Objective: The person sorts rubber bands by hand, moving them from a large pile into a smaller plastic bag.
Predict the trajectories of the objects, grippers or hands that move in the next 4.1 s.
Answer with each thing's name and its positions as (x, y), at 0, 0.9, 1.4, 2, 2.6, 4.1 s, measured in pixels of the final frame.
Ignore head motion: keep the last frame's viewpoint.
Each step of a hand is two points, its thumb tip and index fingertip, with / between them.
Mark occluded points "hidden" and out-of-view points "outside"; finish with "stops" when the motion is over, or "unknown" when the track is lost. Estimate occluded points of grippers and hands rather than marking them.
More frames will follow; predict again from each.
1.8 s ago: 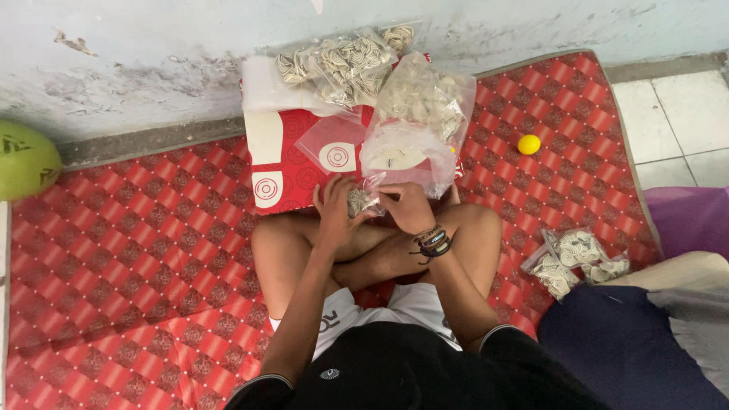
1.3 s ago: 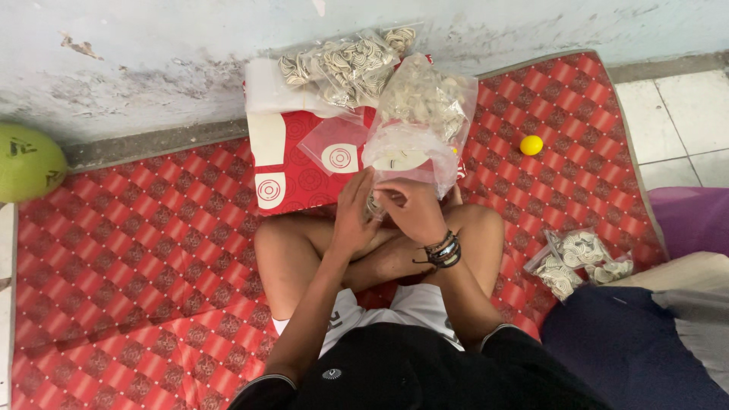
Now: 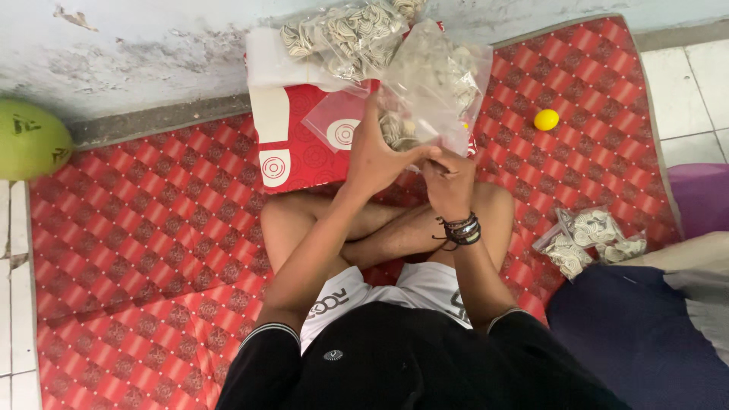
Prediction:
small clear zip bag of rubber bands: (401, 128) (342, 150) (344, 151) stops
left hand: (437, 152)/(390, 91) (362, 157)/(341, 136) (365, 162)/(344, 141) stops
right hand: (427, 153)/(419, 160) (407, 130)/(408, 138) (395, 119)/(397, 126) (392, 122)/(395, 128) (401, 128)/(404, 132) (385, 138)/(393, 143)

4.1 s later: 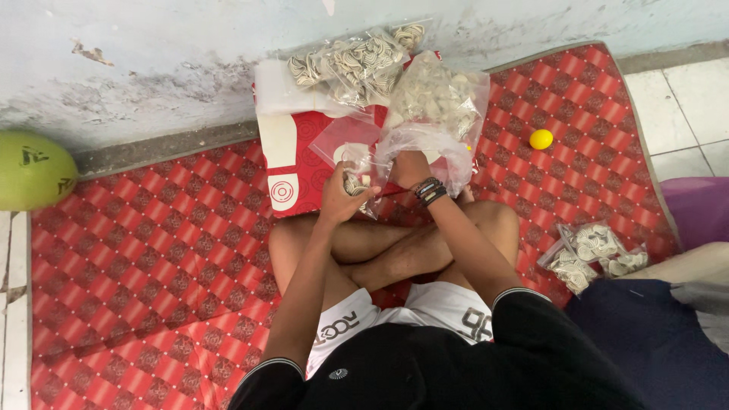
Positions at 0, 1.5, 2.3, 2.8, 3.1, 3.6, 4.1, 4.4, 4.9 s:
small clear zip bag of rubber bands: (357, 180) (356, 180) (358, 182) (358, 181) (359, 181) (359, 182) (363, 187) (367, 191) (367, 192)
small beige rubber band piece: hidden hidden hidden hidden hidden (400, 154) (405, 164) (395, 165) (396, 178)
left hand: (378, 189)/(355, 166) (378, 191)/(355, 168) (379, 190)/(356, 169) (380, 190)/(357, 168) (381, 191)/(357, 169) (380, 189)/(357, 168) (382, 198)/(364, 175) (382, 205)/(370, 178) (382, 209)/(374, 181)
right hand: (389, 163)/(396, 166) (394, 151)/(402, 154) (401, 158)/(403, 157) (398, 165)/(395, 164) (397, 166)/(396, 164) (398, 158)/(402, 151) (405, 169)/(407, 162) (394, 174)/(397, 162) (388, 188)/(384, 180)

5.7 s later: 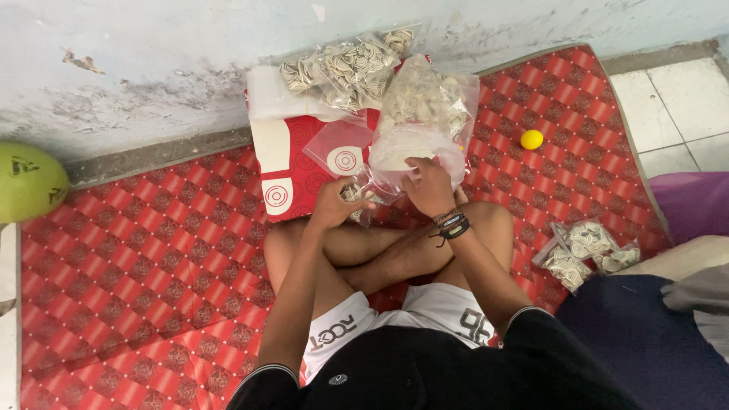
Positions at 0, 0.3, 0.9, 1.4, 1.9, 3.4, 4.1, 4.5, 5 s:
right hand: (402, 177)/(406, 163) (401, 172)/(405, 152) (393, 152)/(401, 160) (389, 151)/(398, 159) (437, 151)/(445, 159) (386, 161)/(391, 168) (388, 165)/(391, 167) (389, 162)/(395, 163) (384, 160)/(386, 163)

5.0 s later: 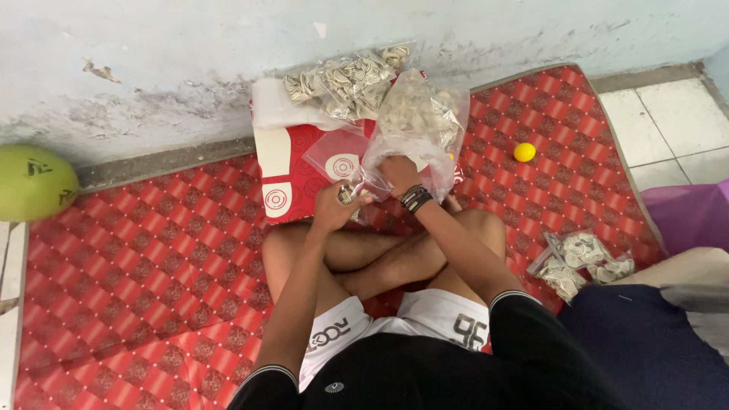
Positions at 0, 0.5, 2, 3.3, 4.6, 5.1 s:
left hand: (372, 203)/(354, 188) (364, 184)/(352, 190) (361, 183)/(351, 188) (364, 192)/(350, 189) stops
right hand: (385, 171)/(387, 174) (385, 178)/(387, 175) (382, 174)/(379, 165) (363, 179)/(367, 173) (363, 178)/(364, 171) (375, 173)/(380, 168)

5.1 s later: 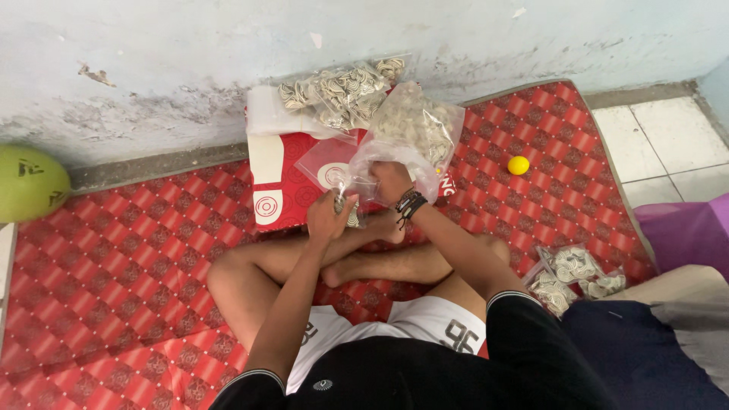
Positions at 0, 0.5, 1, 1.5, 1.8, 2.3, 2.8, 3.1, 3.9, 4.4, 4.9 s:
small clear zip bag of rubber bands: (346, 202) (346, 202) (346, 203) (345, 208) (345, 208) (344, 210) (345, 212) (347, 213) (349, 212) stops
left hand: (356, 197)/(340, 197) (356, 197)/(341, 196) (355, 200)/(340, 197) (359, 203)/(341, 196) (358, 203)/(343, 196) (365, 208)/(345, 200) (364, 213)/(349, 195) (362, 208)/(349, 200) (360, 213)/(348, 205) (361, 215)/(349, 207) (362, 220)/(351, 205)
right hand: (368, 181)/(373, 176) (371, 185)/(370, 181) (372, 183)/(369, 177) (382, 177)/(371, 171) (382, 182)/(374, 179) (384, 178)/(377, 178) (370, 170)/(372, 175) (374, 172)/(372, 171) (375, 178)/(376, 171) (371, 186)/(373, 178) (365, 207)/(357, 200)

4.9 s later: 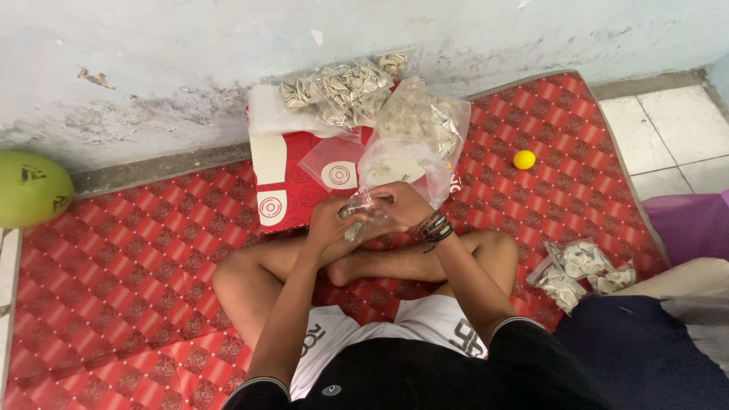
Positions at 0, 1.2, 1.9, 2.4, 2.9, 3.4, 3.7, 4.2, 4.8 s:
right hand: (371, 204)/(363, 197) (390, 180)/(385, 176) (375, 185)/(381, 184) (375, 187)/(376, 184) (381, 182)/(385, 181) (382, 179)/(385, 178) (385, 184)/(387, 175) (382, 184)/(385, 182) (383, 185)/(387, 181)

